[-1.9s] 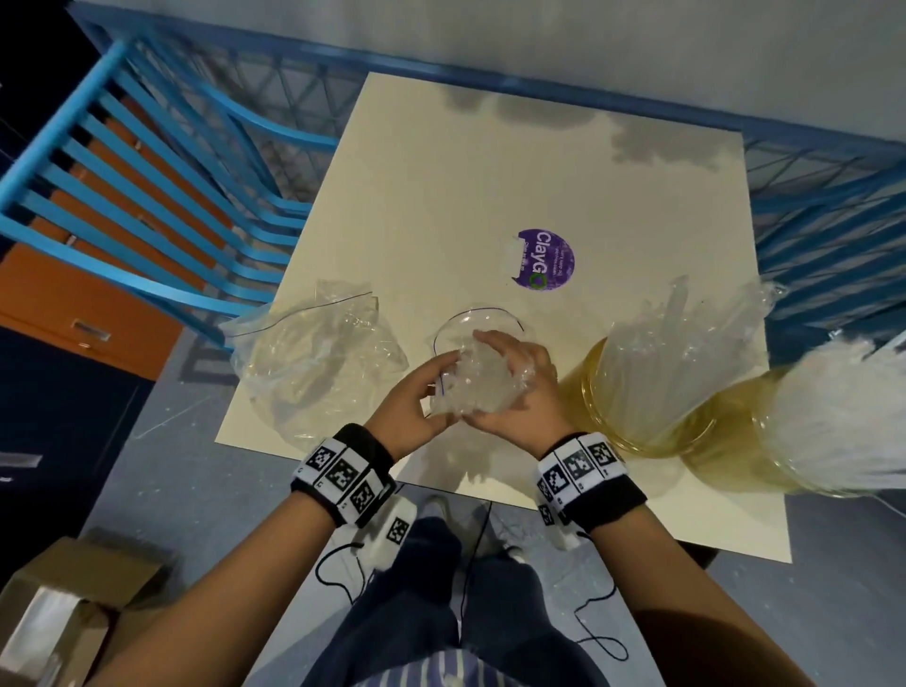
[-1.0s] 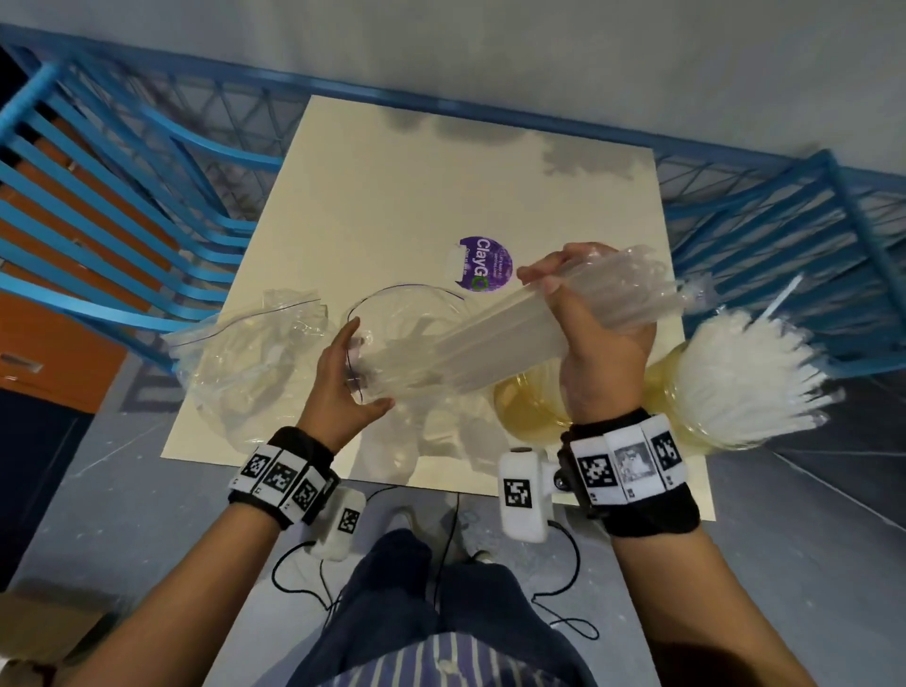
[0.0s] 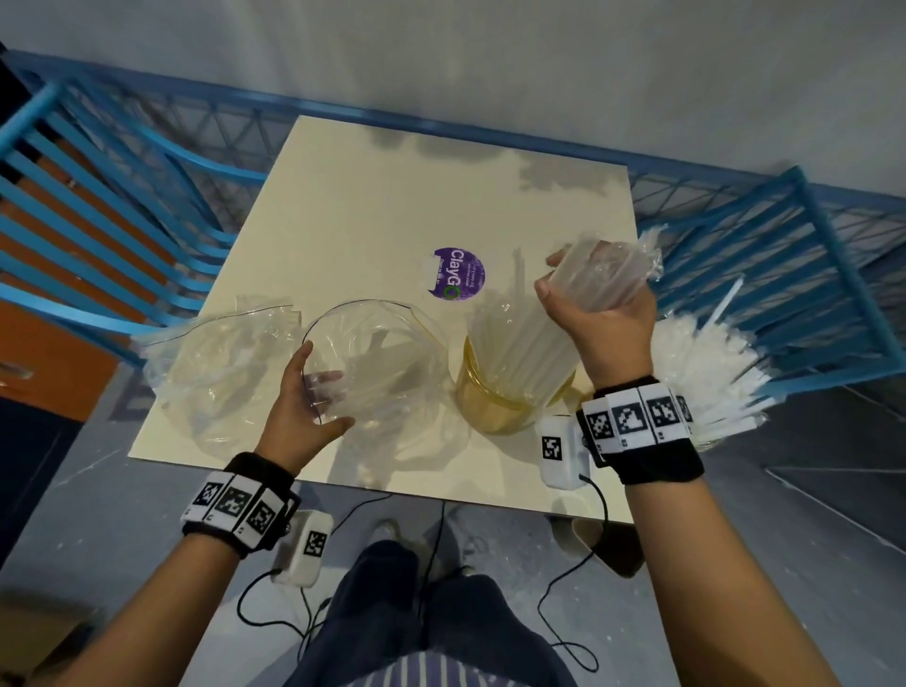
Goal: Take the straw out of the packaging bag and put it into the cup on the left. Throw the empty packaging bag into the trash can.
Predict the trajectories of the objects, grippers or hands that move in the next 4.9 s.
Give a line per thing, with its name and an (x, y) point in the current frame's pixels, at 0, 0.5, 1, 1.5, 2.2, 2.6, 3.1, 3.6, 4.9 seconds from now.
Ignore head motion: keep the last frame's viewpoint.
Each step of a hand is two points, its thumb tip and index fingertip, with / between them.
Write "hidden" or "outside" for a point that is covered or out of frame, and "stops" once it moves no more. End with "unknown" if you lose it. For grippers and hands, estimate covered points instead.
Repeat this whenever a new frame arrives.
large bundle of clear wrapped straws: (569, 323) (550, 314) (527, 328) (526, 333) hidden hidden hidden hidden hidden
small bundle of clear wrapped straws: hidden hidden hidden (360, 380) (429, 305) (649, 374) (672, 337) (578, 369) hidden
wide-open clear zip bag: (385, 382) (381, 377) (381, 375) (371, 382) (367, 363) (366, 349) (366, 349) (366, 349) (369, 356)
crumpled clear zip bag: (219, 371) (219, 371) (219, 371) (219, 371) (219, 371) (219, 371) (219, 371) (219, 371) (266, 374)
amber cup of clear straws: (507, 385) (507, 385) (507, 385) (507, 385) (507, 385) (507, 385) (541, 393) (526, 394) (522, 390)
left hand: (351, 422)/(312, 344) (349, 413)/(312, 339) (355, 418)/(314, 338) (344, 424)/(303, 343) (341, 390)/(300, 309) (461, 394)/(447, 319) (533, 432)/(484, 350) (527, 428)/(480, 357) (229, 376)/(204, 341)
right hand: (527, 282)/(565, 270) (524, 285)/(554, 260) (475, 360)/(553, 267) (396, 379)/(366, 336) (409, 283)/(401, 281) (609, 358)/(611, 346) (648, 302)/(649, 304) (574, 346)/(559, 348) (356, 374)/(419, 320)

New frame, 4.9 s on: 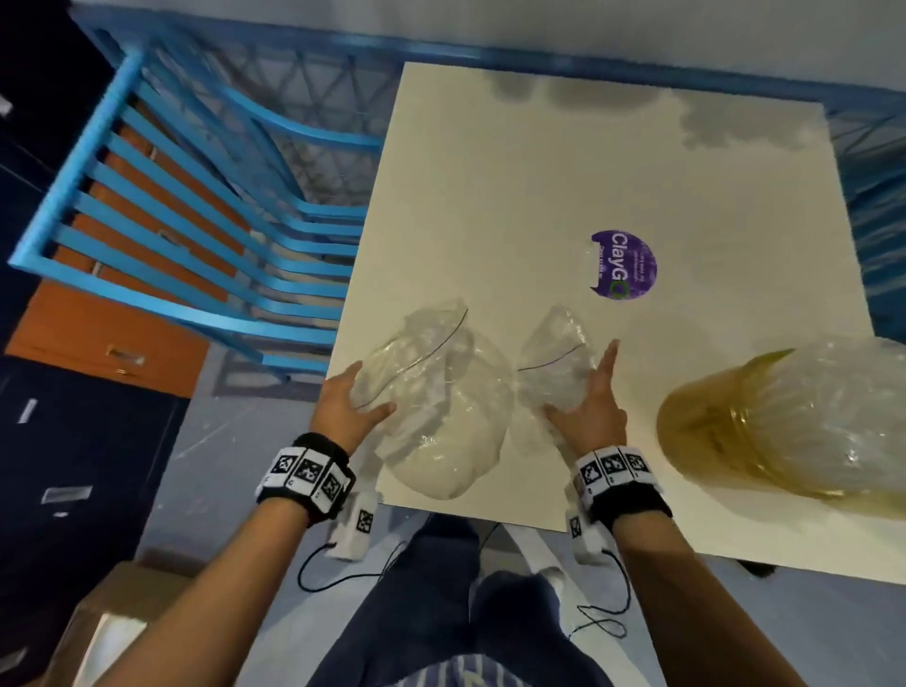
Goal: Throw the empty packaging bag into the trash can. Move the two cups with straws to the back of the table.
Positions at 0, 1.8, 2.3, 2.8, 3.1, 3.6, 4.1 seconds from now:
wide-open clear zip bag: (552, 382) hidden hidden hidden (725, 517) (725, 517) hidden
crumpled clear zip bag: (436, 404) hidden hidden hidden (722, 518) (722, 518) hidden

